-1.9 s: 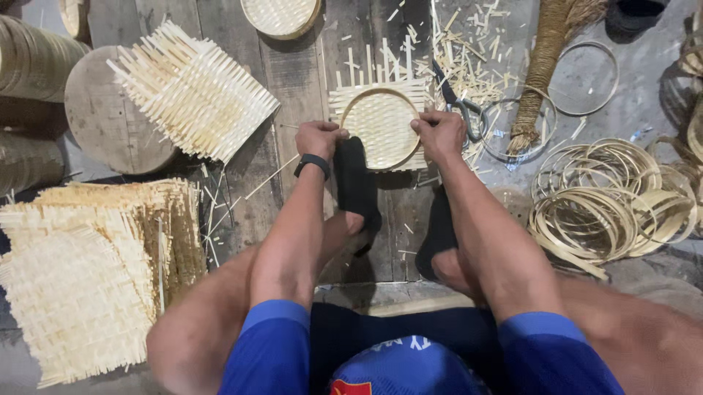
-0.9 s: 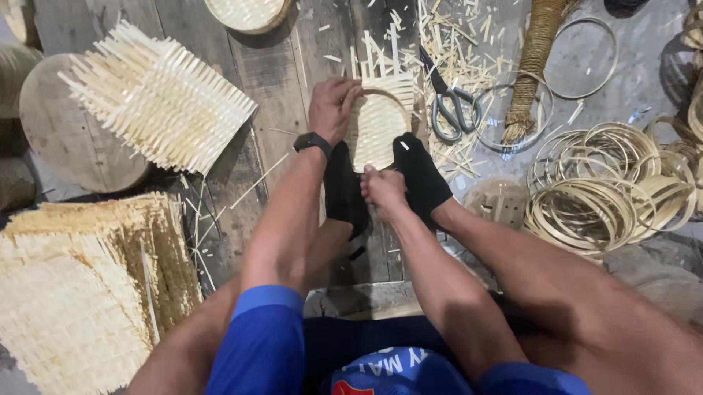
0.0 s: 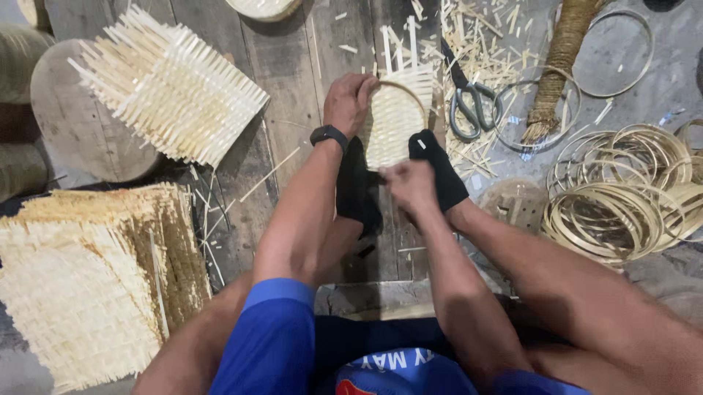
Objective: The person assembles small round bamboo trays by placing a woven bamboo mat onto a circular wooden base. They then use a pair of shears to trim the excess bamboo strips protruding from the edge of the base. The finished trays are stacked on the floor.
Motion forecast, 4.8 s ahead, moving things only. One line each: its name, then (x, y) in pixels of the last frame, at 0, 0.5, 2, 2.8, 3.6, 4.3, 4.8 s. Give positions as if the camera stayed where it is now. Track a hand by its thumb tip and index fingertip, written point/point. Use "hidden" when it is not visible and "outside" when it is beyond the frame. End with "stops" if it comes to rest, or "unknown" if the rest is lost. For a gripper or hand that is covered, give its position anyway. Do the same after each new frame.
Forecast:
woven bamboo mat: (395, 121) (382, 131) (426, 141) (420, 138) (413, 155) hidden hidden
thin bamboo hoop: (389, 125) (382, 131) (414, 146) (405, 141) (400, 150) (401, 147) (412, 151)
round wooden base with block handle: hidden hidden (412, 135) (405, 140) (401, 147) (401, 146) (414, 149)
large metal shears: (467, 93) (467, 93) (467, 93) (455, 106) (448, 175) (455, 161) (458, 145)
left hand: (372, 82)/(372, 81) (369, 90)/(367, 91) (418, 175)/(423, 164) (413, 166)/(396, 118) (417, 159)/(382, 118) (400, 179)/(414, 136) (417, 178)/(415, 122)
right hand: (385, 161)/(390, 171) (389, 85)/(391, 98) (518, 160)/(516, 157) (478, 137)/(483, 113) (442, 186)/(455, 203) (453, 176)/(461, 191) (473, 164)/(491, 148)

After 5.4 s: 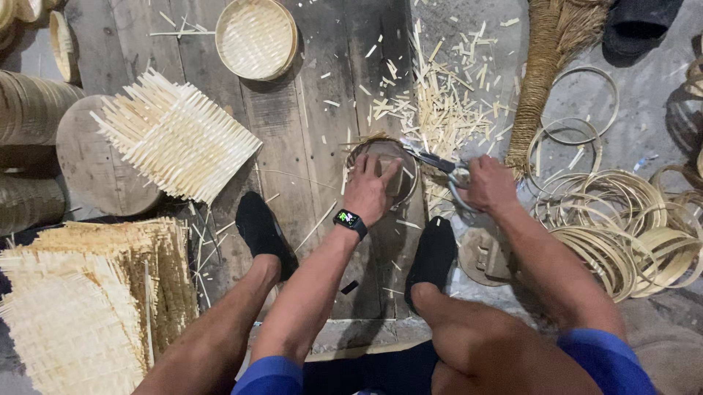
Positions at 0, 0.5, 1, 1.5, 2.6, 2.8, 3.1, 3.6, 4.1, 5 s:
thin bamboo hoop: (381, 173) (379, 171) (381, 173) (381, 179) (376, 175) (379, 172) (378, 169) (378, 170) (394, 184) (397, 186)
round wooden base with block handle: (382, 173) (381, 171) (383, 172) (383, 179) (378, 174) (381, 171) (379, 168) (380, 170) (396, 184) (399, 186)
large metal shears: (448, 169) (436, 163) (431, 162) (424, 163) (441, 166) (431, 159) (442, 162) (473, 148) (464, 159) (464, 159)
left hand: (379, 193)/(397, 160) (391, 197)/(366, 148) (388, 197)/(373, 146) (377, 202)/(382, 150) (400, 194)/(374, 149) (399, 191)/(385, 148) (392, 195)/(367, 142) (388, 187)/(362, 137) (371, 161)/(368, 154) (369, 196)/(367, 199)
right hand: (445, 182)/(466, 164) (442, 178)/(465, 162) (437, 178)/(462, 162) (441, 179)/(462, 164) (448, 174)/(461, 166) (442, 179)/(465, 167) (448, 175)/(461, 160) (472, 165)/(497, 161) (418, 168)/(422, 163) (428, 193)/(429, 196)

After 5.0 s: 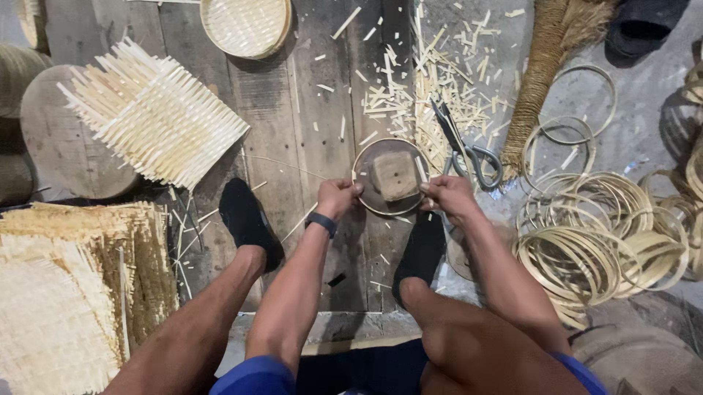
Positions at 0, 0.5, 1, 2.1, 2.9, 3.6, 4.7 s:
woven bamboo mat: hidden hidden (386, 171) (236, 13) stops
thin bamboo hoop: (391, 177) (390, 174) (387, 170) (236, 13) stops
round wooden base with block handle: (393, 177) (392, 173) (403, 188) (424, 187) (357, 175) hidden hidden
woven bamboo mat: (160, 117) (160, 117) (160, 117) (160, 117) (148, 110) (353, 175) (353, 174)
left hand: (362, 186)/(360, 188) (376, 201)/(379, 200) (381, 183)/(376, 167) (335, 149)/(331, 145) (191, 143)/(189, 140) (323, 188)/(296, 173) (276, 164)/(258, 154)
right hand: (423, 185)/(423, 188) (411, 196)/(410, 196) (399, 194)/(410, 171) (443, 201)/(428, 173) (396, 178)/(390, 182) (381, 178)/(388, 166) (590, 153)/(613, 145)

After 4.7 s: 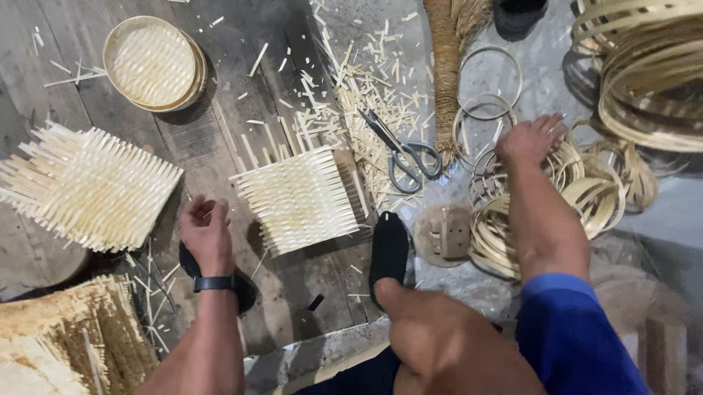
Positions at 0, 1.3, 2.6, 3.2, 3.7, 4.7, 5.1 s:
woven bamboo mat: (299, 197) (299, 197) (299, 197) (299, 197) (299, 197) (318, 185) (309, 184)
thin bamboo hoop: (484, 129) (265, 153) (307, 192) (306, 193) (310, 192) (321, 189) (314, 185)
left hand: (222, 204)/(203, 199) (184, 187)/(202, 196) (265, 205)/(257, 198) (264, 208)/(260, 200) (265, 204)/(260, 199) (292, 160)/(292, 155) (289, 150)/(289, 150)
right hand: (512, 136)/(529, 126) (272, 172)/(279, 160) (336, 185)/(341, 172) (336, 185)/(341, 175) (341, 188)/(346, 181) (323, 227)/(325, 239) (318, 214)/(325, 222)

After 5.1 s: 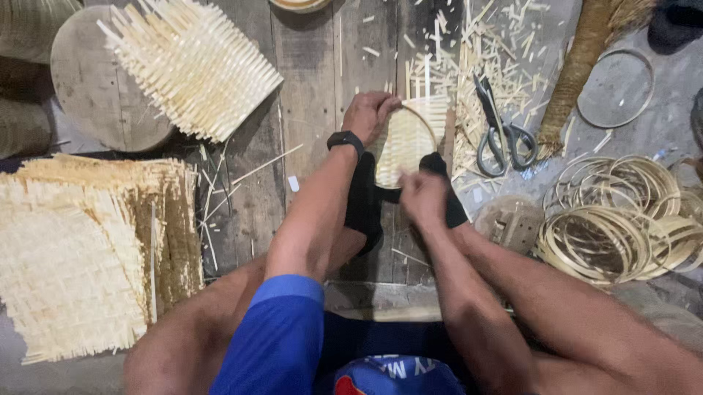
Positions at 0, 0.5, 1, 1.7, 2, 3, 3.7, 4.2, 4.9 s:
round wooden base with block handle: hidden hidden hidden hidden (410, 108) (414, 137) (417, 138) stops
large metal shears: (498, 132) (498, 132) (498, 132) (498, 132) (498, 132) (479, 153) (473, 140) (478, 141) (469, 139)
woven bamboo mat: (406, 139) (395, 146) (399, 149) (399, 144) (443, 120) (434, 142) hidden hidden hidden
thin bamboo hoop: (400, 144) (394, 147) (397, 148) (399, 142) (424, 113) (414, 139) (415, 139) stops
left hand: (398, 99)/(394, 100) (396, 102)/(384, 107) (368, 101)/(353, 91) (373, 125)/(361, 114) (410, 152)/(414, 136) (411, 176)/(419, 112) (429, 167)/(412, 104) (423, 162)/(415, 107) (419, 152)/(443, 113)
right hand: (401, 174)/(404, 184) (410, 102)/(415, 112) (386, 93)/(389, 108) (484, 74)/(483, 67) (583, 157)/(585, 153) (477, 172)/(497, 161) (476, 159)/(493, 150) (480, 149)/(499, 137) (481, 152)/(491, 143)

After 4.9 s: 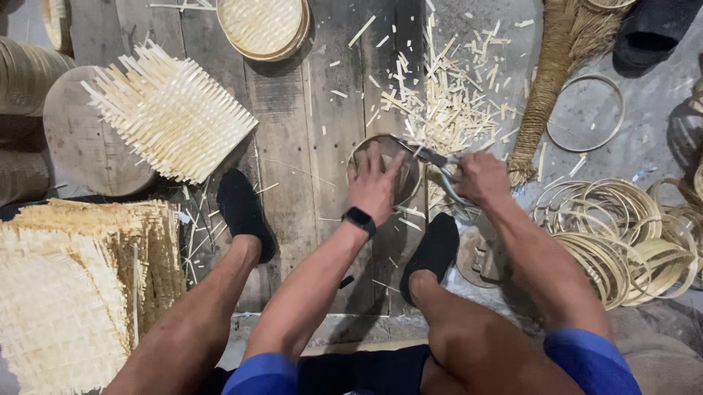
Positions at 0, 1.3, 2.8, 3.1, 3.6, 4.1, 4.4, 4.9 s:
round wooden base with block handle: (384, 171) (385, 167) (397, 183) (397, 181) (397, 179) (405, 162) (419, 150) (422, 166)
large metal shears: (443, 163) (448, 157) (503, 151) stops
thin bamboo hoop: (384, 171) (384, 167) (396, 181) (396, 180) (397, 179) (405, 163) (416, 152) (410, 153)
left hand: (385, 183)/(403, 146) (390, 191)/(394, 143) (385, 150)/(382, 143) (386, 148)/(381, 143) (365, 181)/(358, 182) (387, 190)/(387, 193) (395, 170)/(394, 172) (388, 156)/(390, 140)
right hand: (454, 176)/(465, 166) (451, 173)/(468, 168) (424, 165)/(427, 163) (427, 164)/(431, 164) (429, 184)/(428, 185) (424, 188)/(420, 190) (445, 172)/(439, 179) (405, 174)/(431, 149)

